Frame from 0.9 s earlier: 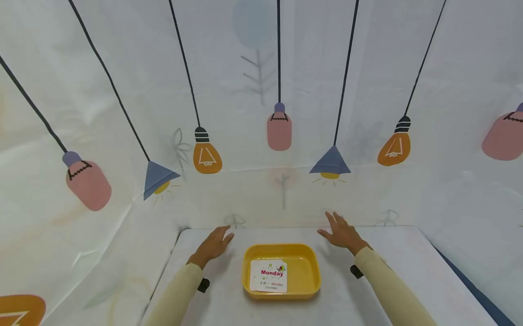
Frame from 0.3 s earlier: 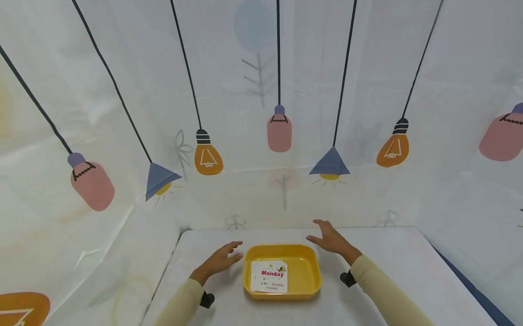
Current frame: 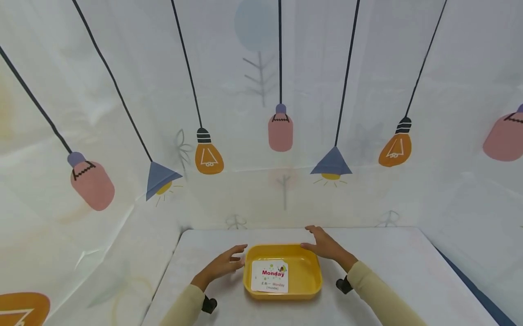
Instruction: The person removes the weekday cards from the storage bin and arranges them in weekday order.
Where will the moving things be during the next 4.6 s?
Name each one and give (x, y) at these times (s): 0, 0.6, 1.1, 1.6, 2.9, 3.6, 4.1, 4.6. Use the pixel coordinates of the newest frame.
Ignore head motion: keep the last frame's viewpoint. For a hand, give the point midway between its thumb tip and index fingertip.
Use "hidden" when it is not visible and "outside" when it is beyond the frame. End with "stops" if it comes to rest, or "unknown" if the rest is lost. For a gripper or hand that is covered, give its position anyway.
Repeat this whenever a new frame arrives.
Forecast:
right hand: (304, 241) (296, 248) (292, 256) (284, 260) (279, 270) (277, 276) stops

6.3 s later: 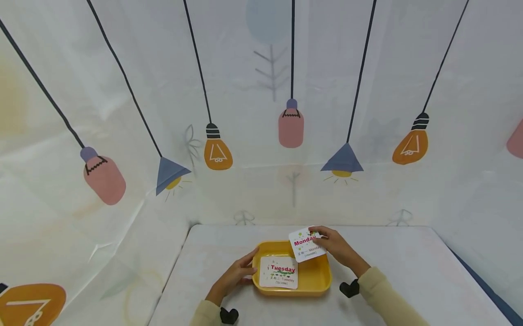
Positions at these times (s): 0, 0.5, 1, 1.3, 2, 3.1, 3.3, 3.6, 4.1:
white Monday card: (307, 244) (329, 233) (346, 237) (349, 239) (346, 244) stops
right hand: (313, 238) (338, 232) (356, 235) (359, 237) (357, 243) (353, 248) (355, 242) stops

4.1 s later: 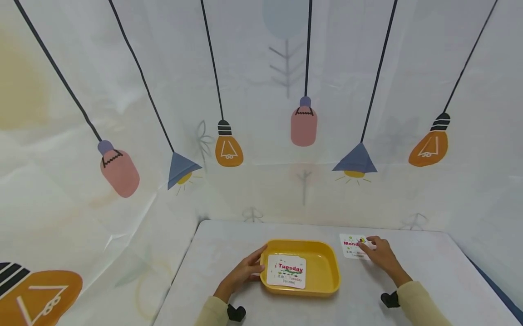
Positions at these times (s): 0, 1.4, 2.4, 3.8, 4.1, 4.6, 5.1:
right hand: (368, 244) (307, 247) (293, 255) (291, 268) (291, 272) stops

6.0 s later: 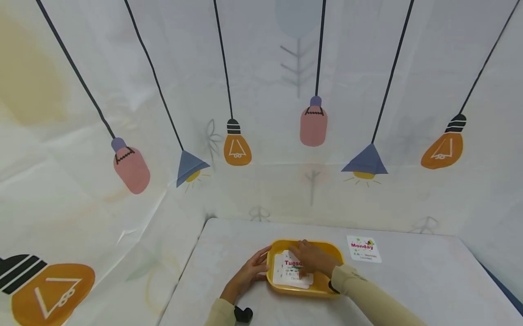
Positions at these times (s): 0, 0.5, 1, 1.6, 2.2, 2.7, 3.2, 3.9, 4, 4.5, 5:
white Tuesday card: (296, 267) (303, 265) (310, 261) (318, 250) (338, 240) (367, 241) (386, 242) (395, 248) (395, 248) (396, 251) (397, 253)
right hand: (296, 268) (300, 267) (310, 262) (322, 249) (347, 238) (375, 241) (399, 244) (408, 249) (408, 250) (410, 253) (411, 255)

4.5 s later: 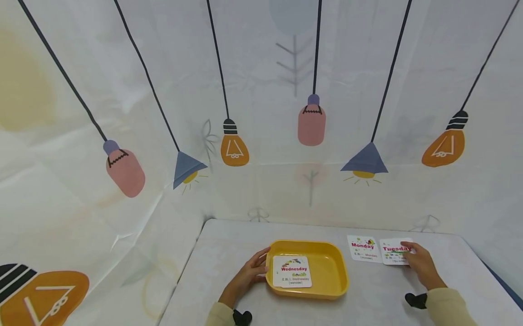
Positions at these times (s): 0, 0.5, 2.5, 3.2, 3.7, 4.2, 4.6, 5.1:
right hand: (411, 252) (412, 255) (401, 256) (401, 258) (399, 259) (410, 252) (407, 243) (382, 238)

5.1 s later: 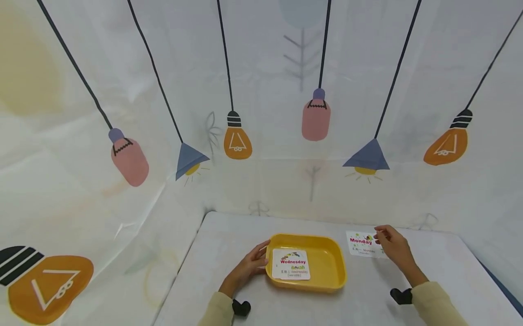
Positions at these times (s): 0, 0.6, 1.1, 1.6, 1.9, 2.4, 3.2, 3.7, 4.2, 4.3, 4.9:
right hand: (382, 234) (350, 233) (335, 233) (314, 240) (302, 244) (296, 249) (293, 257) (293, 263) (294, 270) stops

